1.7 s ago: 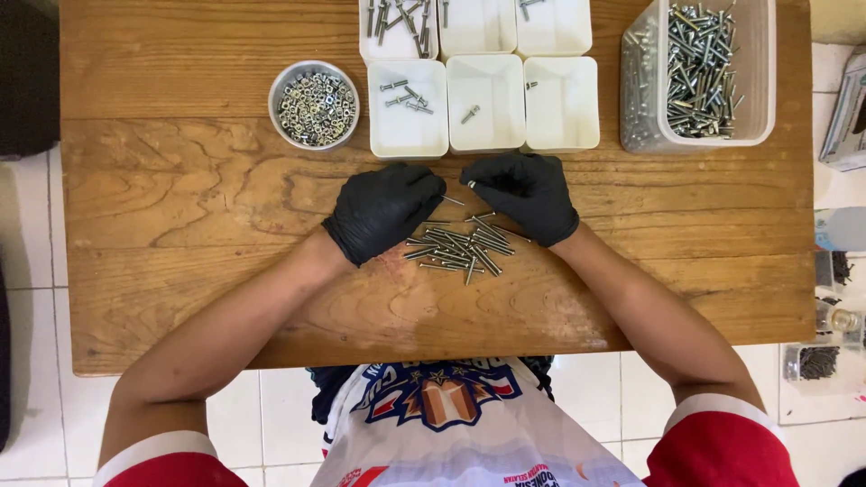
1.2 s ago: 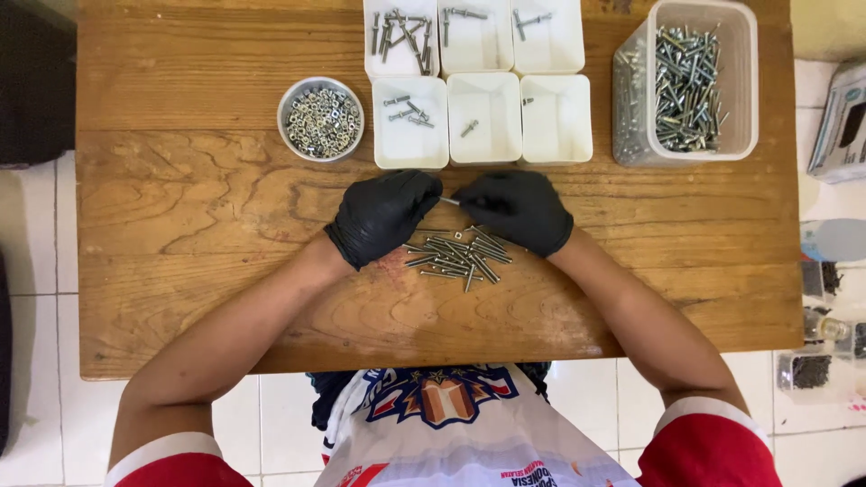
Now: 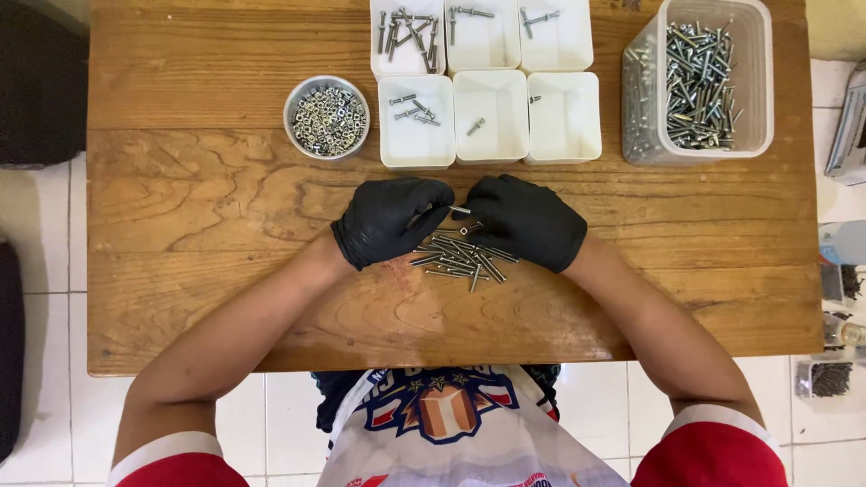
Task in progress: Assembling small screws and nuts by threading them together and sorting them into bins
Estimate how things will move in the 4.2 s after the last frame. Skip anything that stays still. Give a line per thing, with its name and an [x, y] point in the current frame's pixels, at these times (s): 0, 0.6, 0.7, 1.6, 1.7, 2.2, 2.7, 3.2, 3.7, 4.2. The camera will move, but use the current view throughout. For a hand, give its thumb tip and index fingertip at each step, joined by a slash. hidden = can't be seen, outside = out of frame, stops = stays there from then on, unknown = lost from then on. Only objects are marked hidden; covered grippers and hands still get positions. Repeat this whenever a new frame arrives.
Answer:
small silver nut (first): [463, 231] [472, 214] [474, 210] [474, 215] [474, 216] [473, 218] [472, 210] [467, 203] stops
left hand: [445, 206]/[448, 195] [437, 195]/[445, 191] [438, 192]/[445, 185] [453, 209]/[455, 204] [455, 213]/[456, 210] [451, 218]/[455, 216] [450, 212]/[452, 203] [443, 204]/[444, 198] stops
right hand: [464, 235]/[467, 212] [468, 222]/[469, 214] [470, 217]/[469, 202] [467, 219]/[464, 209] [465, 221]/[464, 211] [467, 219]/[465, 204] [464, 234]/[476, 205] [475, 212]/[486, 224] [479, 204]/[484, 200] [473, 214]/[467, 196]

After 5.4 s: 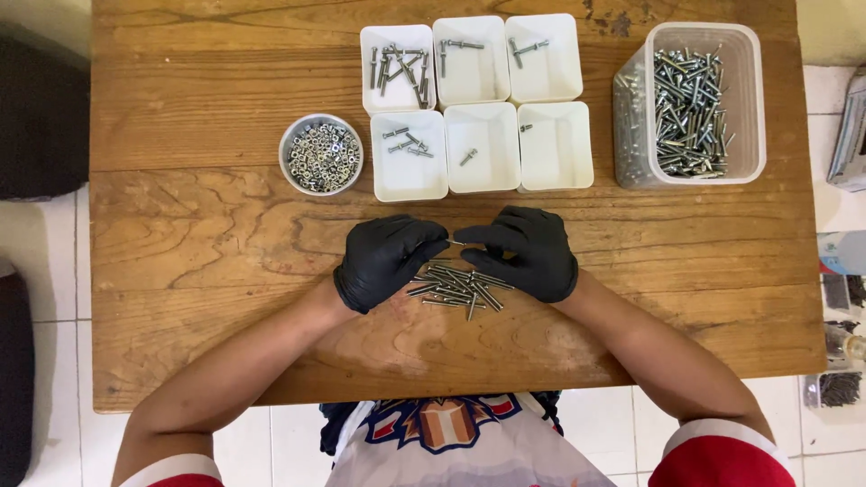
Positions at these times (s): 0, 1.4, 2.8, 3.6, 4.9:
right hand: [465, 247]/[458, 232] [468, 241]/[468, 234] [483, 230]/[481, 248] [497, 222]/[482, 242] [490, 227]/[473, 232]

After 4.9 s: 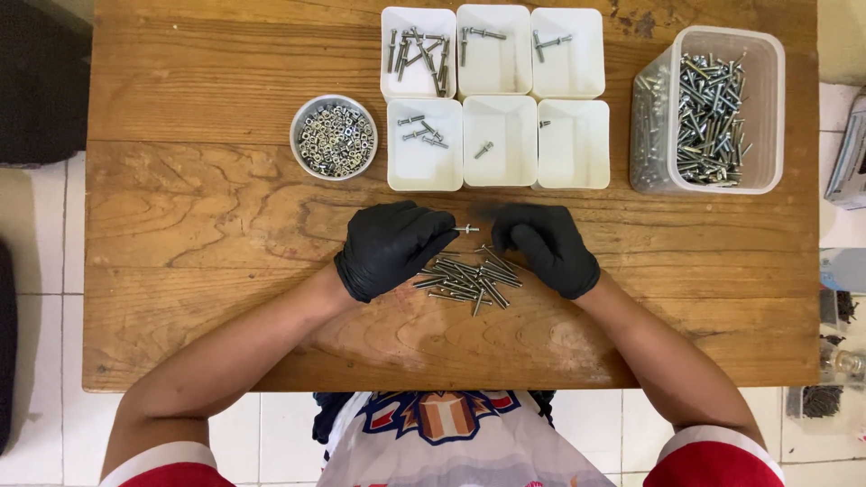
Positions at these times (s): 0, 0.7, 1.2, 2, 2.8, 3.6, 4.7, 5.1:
silver screw (first): [465, 229] [468, 230] [468, 230] [469, 230] [468, 233] hidden [449, 226] [446, 227]
silver screw with nut fitted: [537, 47] [537, 47] [537, 47] [537, 47] [537, 47] [537, 47] [556, 37] [561, 34]
right hand: [504, 222]/[485, 226] [499, 221]/[480, 234] [489, 228]/[484, 247] [487, 226]/[476, 223] [488, 236]/[475, 221] [496, 223]/[489, 211] [530, 47]/[538, 36] [544, 43]/[556, 32]

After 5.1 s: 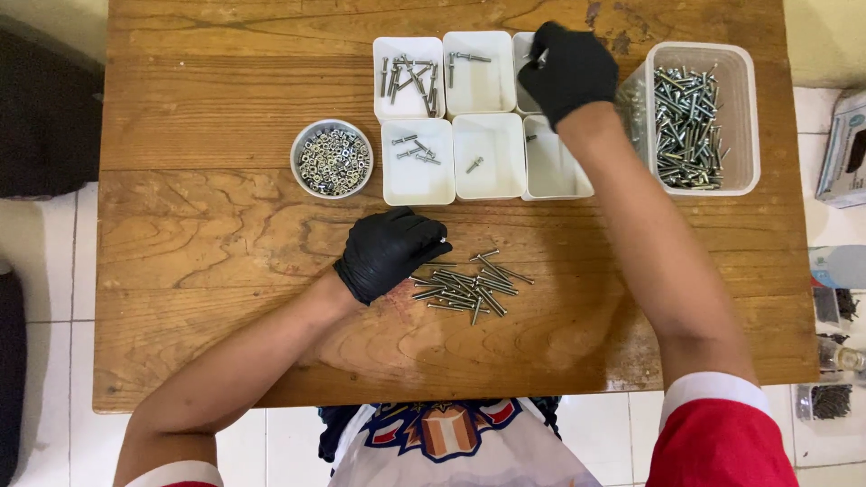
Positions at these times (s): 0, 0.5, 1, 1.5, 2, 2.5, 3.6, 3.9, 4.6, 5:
silver screw (first): [442, 241] [448, 239] [444, 239] [445, 245] [449, 243] [453, 240] [528, 79] stops
silver screw with nut fitted: [543, 57] [456, 240] [451, 240] [452, 247] [455, 242] [458, 238] [516, 70] stops
left hand: [443, 244]/[438, 233] [447, 239]/[439, 230] [440, 241]/[434, 233] [442, 245]/[436, 243] [443, 249]/[442, 240] [444, 243]/[441, 228] [448, 245]/[446, 232] [448, 245]/[448, 234] [458, 252]/[456, 234] [449, 244]/[448, 233]
right hand: [528, 65]/[539, 55] [462, 244]/[458, 232] [462, 245]/[459, 232] [462, 250]/[451, 235] [457, 244]/[451, 234] [451, 245]/[451, 228] [597, 78]/[588, 54] [499, 250]/[484, 234] [472, 251]/[462, 244] [471, 247]/[456, 238]

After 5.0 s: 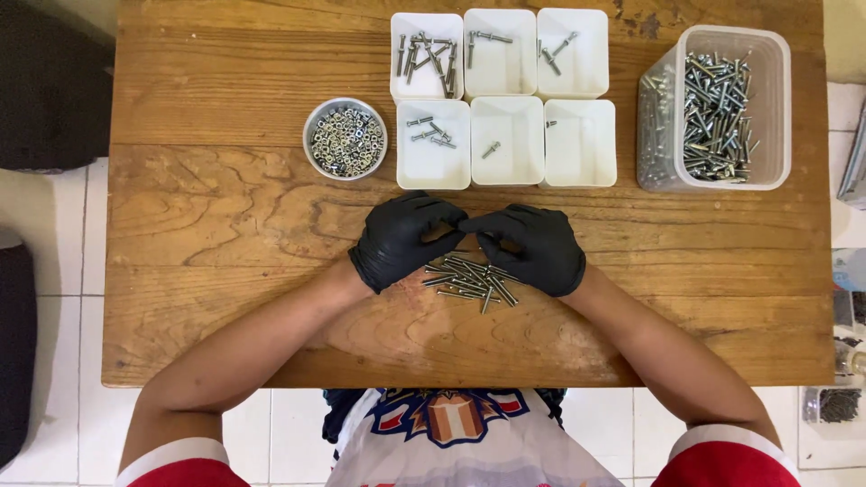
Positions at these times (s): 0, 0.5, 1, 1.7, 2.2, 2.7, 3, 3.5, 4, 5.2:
right hand: [484, 234]/[469, 224] [415, 155]/[410, 150] [352, 138]/[362, 139] [491, 228]/[495, 216] [491, 231]/[481, 211] [490, 237]/[486, 214] [486, 237]/[488, 213] [474, 231]/[478, 221] [471, 228]/[474, 217] [476, 237]/[482, 232]

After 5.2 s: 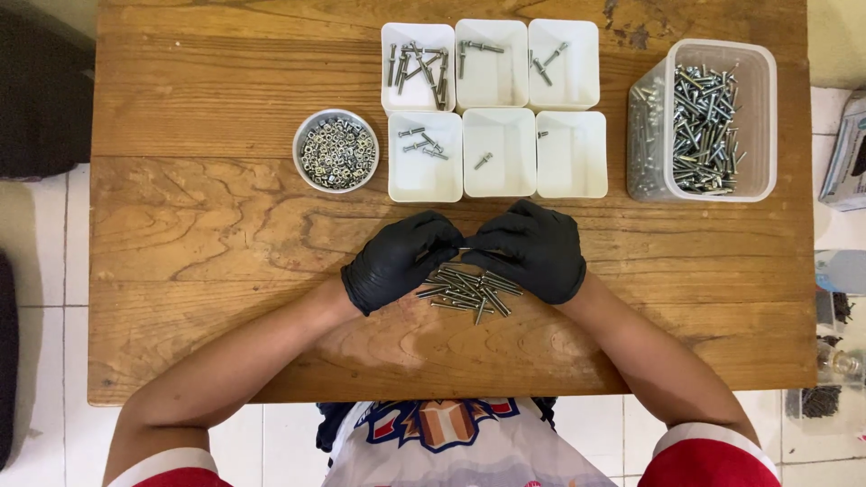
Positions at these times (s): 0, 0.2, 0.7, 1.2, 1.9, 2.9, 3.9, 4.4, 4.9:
silver screw (second): [464, 249] [464, 245] [448, 253] [431, 262] [457, 238] [463, 238] [463, 242] [463, 246] [461, 252]
small silver nut (second): hidden hidden hidden [468, 269] [469, 263] hidden [472, 243] [472, 247] [470, 254]
left hand: [455, 248]/[460, 238] [457, 246]/[459, 233] [458, 266]/[470, 246] [459, 263]/[469, 251] [451, 236]/[457, 228] [445, 239]/[456, 230] [448, 235]/[460, 228] [448, 238]/[459, 233] [450, 246]/[458, 241]
right hand: [468, 250]/[474, 245] [467, 248]/[471, 242] [467, 281]/[472, 266] [471, 273]/[471, 257] [481, 228]/[481, 217] [473, 275]/[474, 249] [476, 243]/[475, 236] [470, 247]/[475, 239] [484, 244]/[480, 252]

